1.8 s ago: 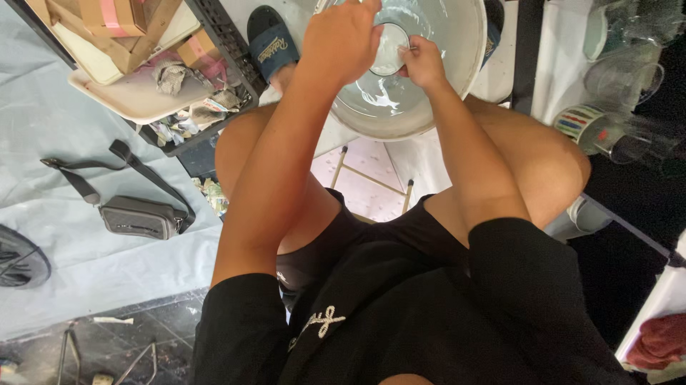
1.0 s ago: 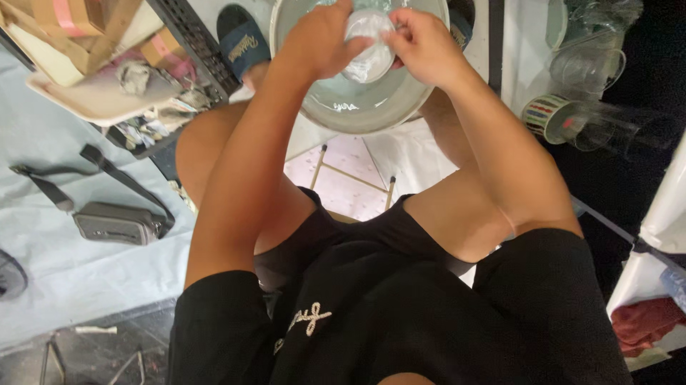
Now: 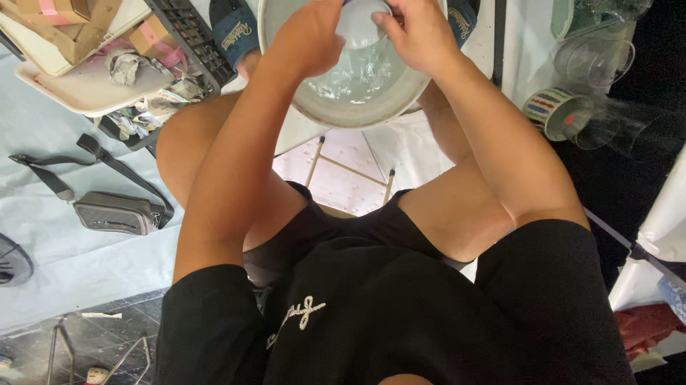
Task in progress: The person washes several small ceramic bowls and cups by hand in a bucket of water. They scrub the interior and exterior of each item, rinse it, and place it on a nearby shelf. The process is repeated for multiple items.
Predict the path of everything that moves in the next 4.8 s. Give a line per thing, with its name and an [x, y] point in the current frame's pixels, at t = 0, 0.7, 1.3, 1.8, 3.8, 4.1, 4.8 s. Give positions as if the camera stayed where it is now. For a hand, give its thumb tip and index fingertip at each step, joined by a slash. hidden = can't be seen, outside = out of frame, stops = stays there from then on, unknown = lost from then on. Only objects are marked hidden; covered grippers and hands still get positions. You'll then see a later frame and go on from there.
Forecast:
small white dish with dark blue rim: [361, 21] [375, 18] [357, 60] [366, 43] [360, 10] outside [360, 38]
left hand: [340, 39]/outside [358, 40]/[344, 25] [358, 32]/[345, 23] unknown
right hand: [378, 18]/[390, 19] [390, 12]/[394, 5] [367, 45]/[365, 45] [383, 30]/[380, 22] unknown

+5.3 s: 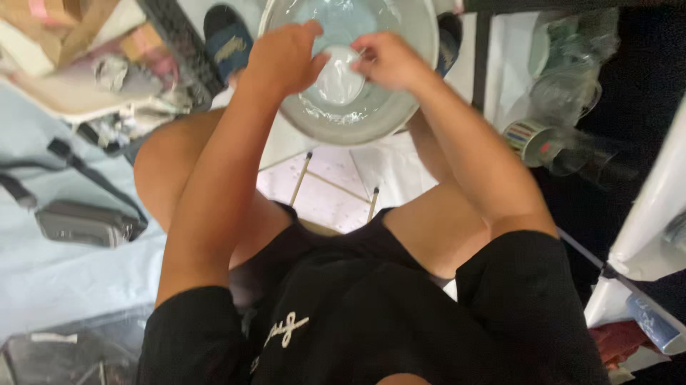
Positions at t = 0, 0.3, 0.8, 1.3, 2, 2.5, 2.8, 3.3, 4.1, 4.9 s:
small white dish with dark blue rim: [339, 75] [333, 87] [332, 55] [339, 35] [345, 34] [347, 29] [348, 23] [350, 42] [346, 51] [342, 50]
left hand: [327, 55]/[314, 33] [334, 70]/[316, 60] [320, 38]/[316, 26] unknown
right hand: [351, 67]/[348, 54] [347, 74]/[341, 64] [347, 45]/[344, 40] [339, 40]/[337, 36] [358, 20]/[346, 25] [356, 30]/[354, 19] [362, 30]/[363, 12] [366, 42]/[362, 37] [361, 42]/[359, 40] [357, 42]/[358, 52]

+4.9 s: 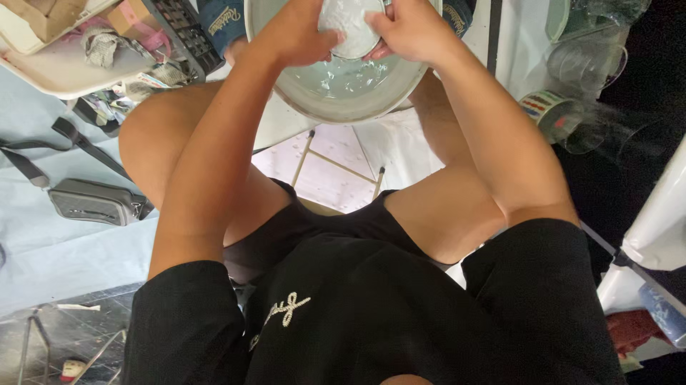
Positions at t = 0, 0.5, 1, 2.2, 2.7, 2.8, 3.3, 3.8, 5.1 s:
small white dish with dark blue rim: [350, 25] [355, 15] [358, 18] hidden [369, 12] [367, 15] [361, 24] [469, 112] hidden
left hand: [340, 35]/[339, 1] [342, 25]/outside [351, 20]/outside [319, 40]/outside unknown
right hand: [368, 16]/[369, 27] [371, 7]/outside outside outside/[407, 0] [391, 16]/[391, 7] [391, 18]/[389, 10] [380, 25]/[391, 15] [484, 132]/[471, 113] [484, 167]/[477, 167]

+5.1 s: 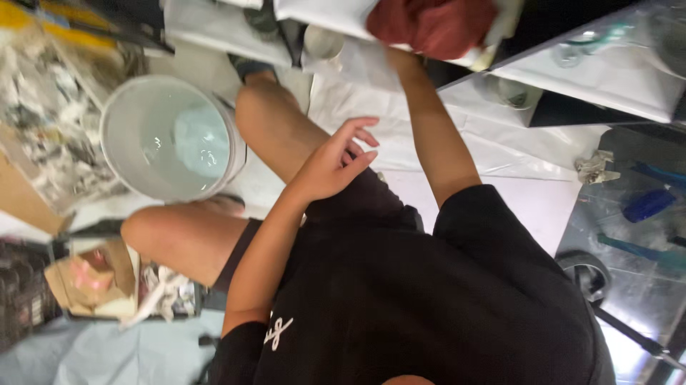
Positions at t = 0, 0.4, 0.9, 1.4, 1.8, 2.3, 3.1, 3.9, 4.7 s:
small white dish with grey pattern: [513, 92] [513, 92] [483, 73] [463, 84] [405, 134] [220, 200] [70, 107] [156, 93] [58, 122]
left hand: [374, 156]/[377, 120] [413, 163]/[428, 140] [414, 166]/[426, 147] [407, 174]/[417, 154] [371, 147]/[383, 152] [265, 150]/[280, 152] [131, 121]/[119, 116] [111, 100]/[96, 96] [141, 110]/[128, 111]
right hand: [392, 20]/[396, 25] [398, 102]/[394, 91] [447, 75]/[463, 56] [439, 88]/[437, 81] [399, 138]/[392, 136] [305, 158]/[302, 131] [142, 67]/[140, 60] [200, 70]/[203, 71] [145, 80]/[148, 78]

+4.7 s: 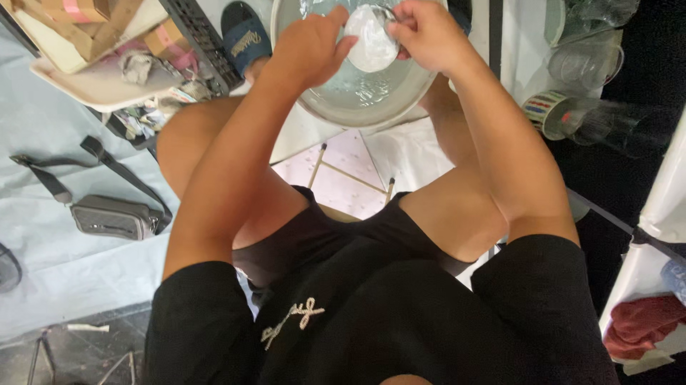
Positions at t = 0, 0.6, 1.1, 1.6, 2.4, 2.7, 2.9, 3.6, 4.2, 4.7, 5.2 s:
small white dish with grey pattern: [372, 38] [372, 42] [373, 41] [363, 37] [380, 40] [370, 73] [363, 78] [350, 52] [359, 33] [360, 32] [326, 28]
left hand: [354, 42]/[339, 18] [366, 48]/outside [363, 60]/outside [346, 75]/[348, 2] [349, 57]/[348, 25] [352, 56]/[349, 27] [341, 47]/[345, 25] [343, 45]/[328, 32] [347, 46]/[340, 14] [351, 49]/[343, 6] [321, 33]/[305, 3]
right hand: [389, 28]/[388, 27] [377, 35]/[368, 16] [382, 46]/[371, 22] [381, 37]/[364, 18] [395, 34]/[393, 24] [389, 64]/[384, 58] [381, 74]/[375, 66] [370, 42]/[364, 35] [359, 39]/[358, 12] [361, 30]/[355, 17] [368, 17]/[378, 12]

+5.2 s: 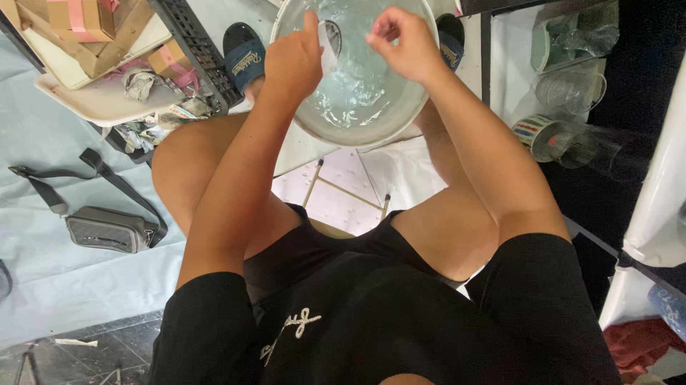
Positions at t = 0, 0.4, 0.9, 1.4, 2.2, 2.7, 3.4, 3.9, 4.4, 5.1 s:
small white dish with grey pattern: [326, 46] [333, 58] [355, 58] [369, 46] [353, 41] [357, 41] [348, 25] [379, 41] [354, 64] [355, 52]
left hand: [322, 51]/[307, 22] [328, 61]/[313, 43] [339, 60]/[334, 36] [344, 60]/[344, 45] [344, 44]/[336, 6] [353, 50]/[347, 11] [333, 54]/[327, 14] [343, 58]/[337, 25] [338, 49]/[325, 37] [357, 60]/[351, 27]
right hand: [367, 38]/[377, 33] [362, 52]/[372, 45] [356, 70]/[354, 45] [384, 43]/[385, 36] [371, 36]/[364, 26] [365, 34]/[364, 26] [372, 25]/[374, 22] [399, 40]/[396, 32] [368, 59]/[364, 54] [369, 39]/[371, 36]

